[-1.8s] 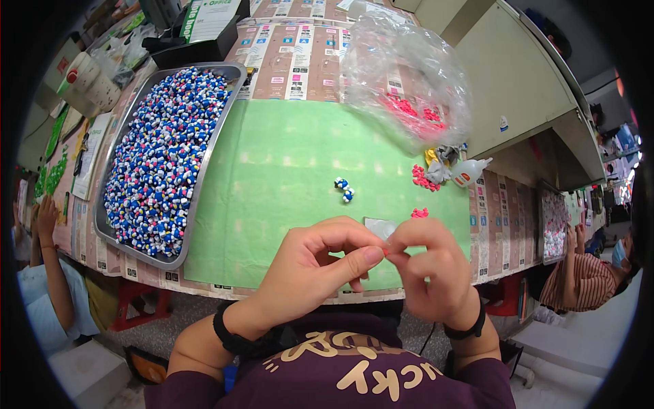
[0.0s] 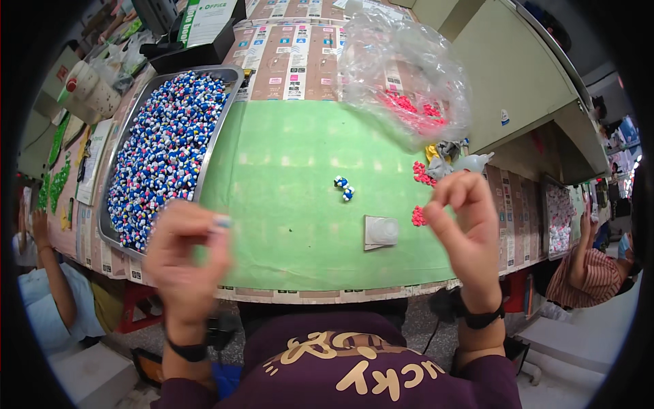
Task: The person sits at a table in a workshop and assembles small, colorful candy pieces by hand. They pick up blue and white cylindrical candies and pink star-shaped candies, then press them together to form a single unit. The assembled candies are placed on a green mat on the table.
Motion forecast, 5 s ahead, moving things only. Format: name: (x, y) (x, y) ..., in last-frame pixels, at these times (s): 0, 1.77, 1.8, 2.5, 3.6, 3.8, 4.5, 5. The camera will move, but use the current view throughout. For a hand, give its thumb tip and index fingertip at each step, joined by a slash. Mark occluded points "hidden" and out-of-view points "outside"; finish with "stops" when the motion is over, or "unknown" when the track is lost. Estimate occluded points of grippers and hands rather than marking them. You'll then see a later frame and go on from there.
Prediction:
blue and white candy: (340, 182) (301, 198) (298, 202) (356, 259) (349, 229) (358, 235) (166, 202) hidden
left hand: (225, 235)/(218, 232) (314, 208)/(309, 195) (315, 214)/(310, 200) (381, 264)/(379, 266) (345, 245)/(340, 223) (352, 251)/(350, 228) (169, 214)/(157, 210) (321, 193)/(316, 174)
right hand: (417, 213)/(443, 205) (429, 236)/(430, 232) (428, 237)/(430, 234) (398, 288)/(407, 288) (384, 245)/(412, 245) (373, 244)/(399, 249) (444, 209)/(463, 206) (442, 226)/(446, 224)

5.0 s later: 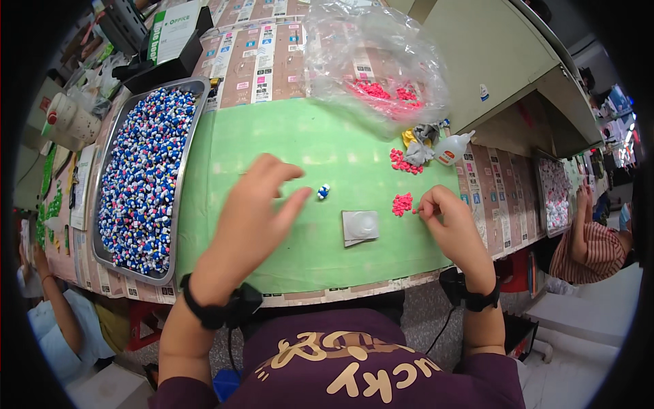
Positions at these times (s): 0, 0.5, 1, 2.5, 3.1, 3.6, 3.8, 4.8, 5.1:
blue and white candy: (323, 192) (310, 189) hidden (321, 224) (342, 246) (118, 202) hidden hidden hidden
small pink candy piece: hidden hidden hidden (338, 232) (345, 251) hidden hidden hidden hidden
left hand: (294, 193)/(287, 175) (311, 196)/(309, 185) (339, 258)/(346, 249) (319, 243)/(310, 219) (335, 266)/(334, 249) (129, 212)/(117, 200) (149, 225)/(129, 193) (165, 204)/(139, 158) (306, 227)/(304, 171)
right hand: (428, 214)/(431, 211) (421, 215)/(426, 213) (362, 259)/(376, 262) (344, 235)/(376, 242) (345, 255)/(382, 236) (448, 184)/(472, 181) (453, 182)/(474, 182) (385, 219)/(392, 201) (387, 208)/(391, 200)

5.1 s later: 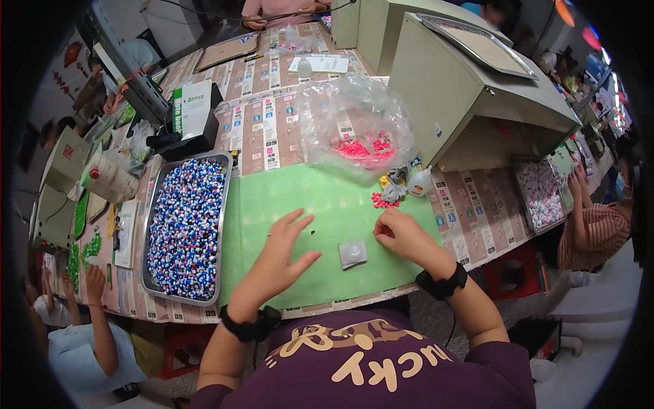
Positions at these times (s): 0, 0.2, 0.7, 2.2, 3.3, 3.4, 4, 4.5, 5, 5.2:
left hand: (313, 256)/(308, 217) (331, 247)/(333, 218) (322, 251)/(327, 233) (318, 249)/(325, 236) (372, 208)/(383, 189) (373, 205)/(384, 184) (373, 201)/(384, 172) (371, 213)/(380, 196) (349, 202)/(355, 187) (346, 204)/(352, 187)
right hand: (378, 237)/(380, 230) (379, 235)/(382, 230) (385, 169)/(385, 170) (379, 236)/(379, 233) (407, 208)/(393, 192) (408, 203)/(393, 184) (397, 210)/(390, 196) (380, 216)/(383, 198) (373, 216)/(376, 208) (378, 212)/(380, 208)

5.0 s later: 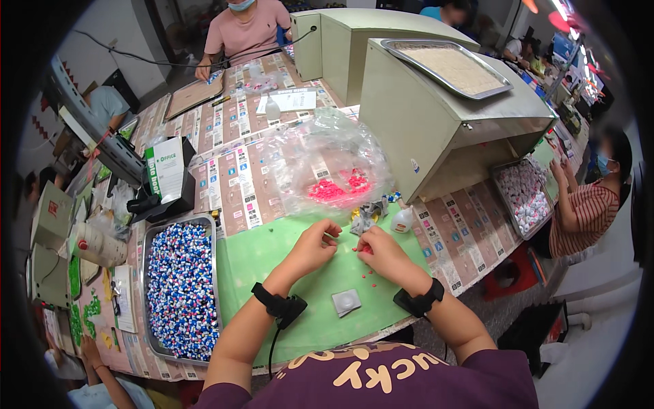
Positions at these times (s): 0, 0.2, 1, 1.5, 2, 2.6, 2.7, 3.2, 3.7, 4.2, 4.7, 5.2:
left hand: (334, 248)/(338, 233) (332, 250)/(335, 233) (344, 251)/(343, 246) (323, 204)/(323, 185) (304, 272)/(303, 259) (282, 295)/(281, 285) (270, 299)/(269, 290) (228, 295)/(226, 284) (125, 278)/(126, 271) (141, 210)/(141, 208) (139, 203)/(137, 201) (178, 203)/(175, 198)
right hand: (360, 256)/(362, 248) (364, 252)/(366, 248) (360, 225)/(360, 211) (371, 287)/(365, 255) (371, 267)/(371, 263) (355, 185)/(358, 181) (367, 219)/(368, 213) (367, 279)/(366, 274) (369, 275)/(368, 273) (374, 269)/(373, 266) (376, 182)/(374, 177) (393, 221)/(392, 217)

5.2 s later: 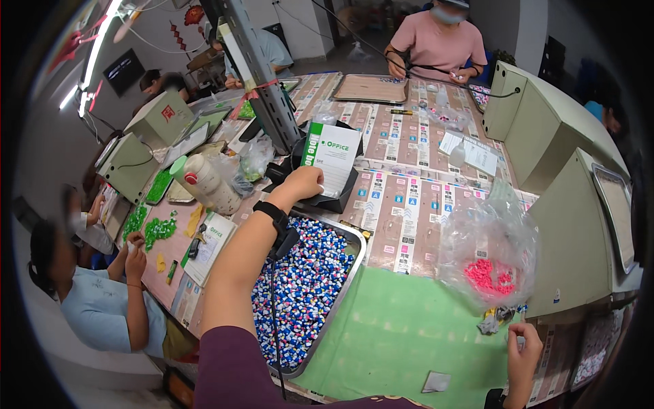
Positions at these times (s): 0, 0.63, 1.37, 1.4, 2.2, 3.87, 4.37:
black lens cap: (277, 174) (277, 174) (277, 174) (272, 167) (304, 185) (447, 352) outside
left hand: (319, 192)/(318, 185) (339, 194)/(326, 193) (279, 163)/(269, 151) (279, 166)/(269, 153) (293, 188)/(289, 180) (437, 372)/(447, 326) outside/(464, 392)
right hand: (513, 333)/(514, 329) (506, 335)/(507, 332) (505, 338)/(507, 334) (504, 338)/(506, 334) (504, 341)/(506, 336) (547, 276)/(544, 263) (563, 337)/(565, 315)

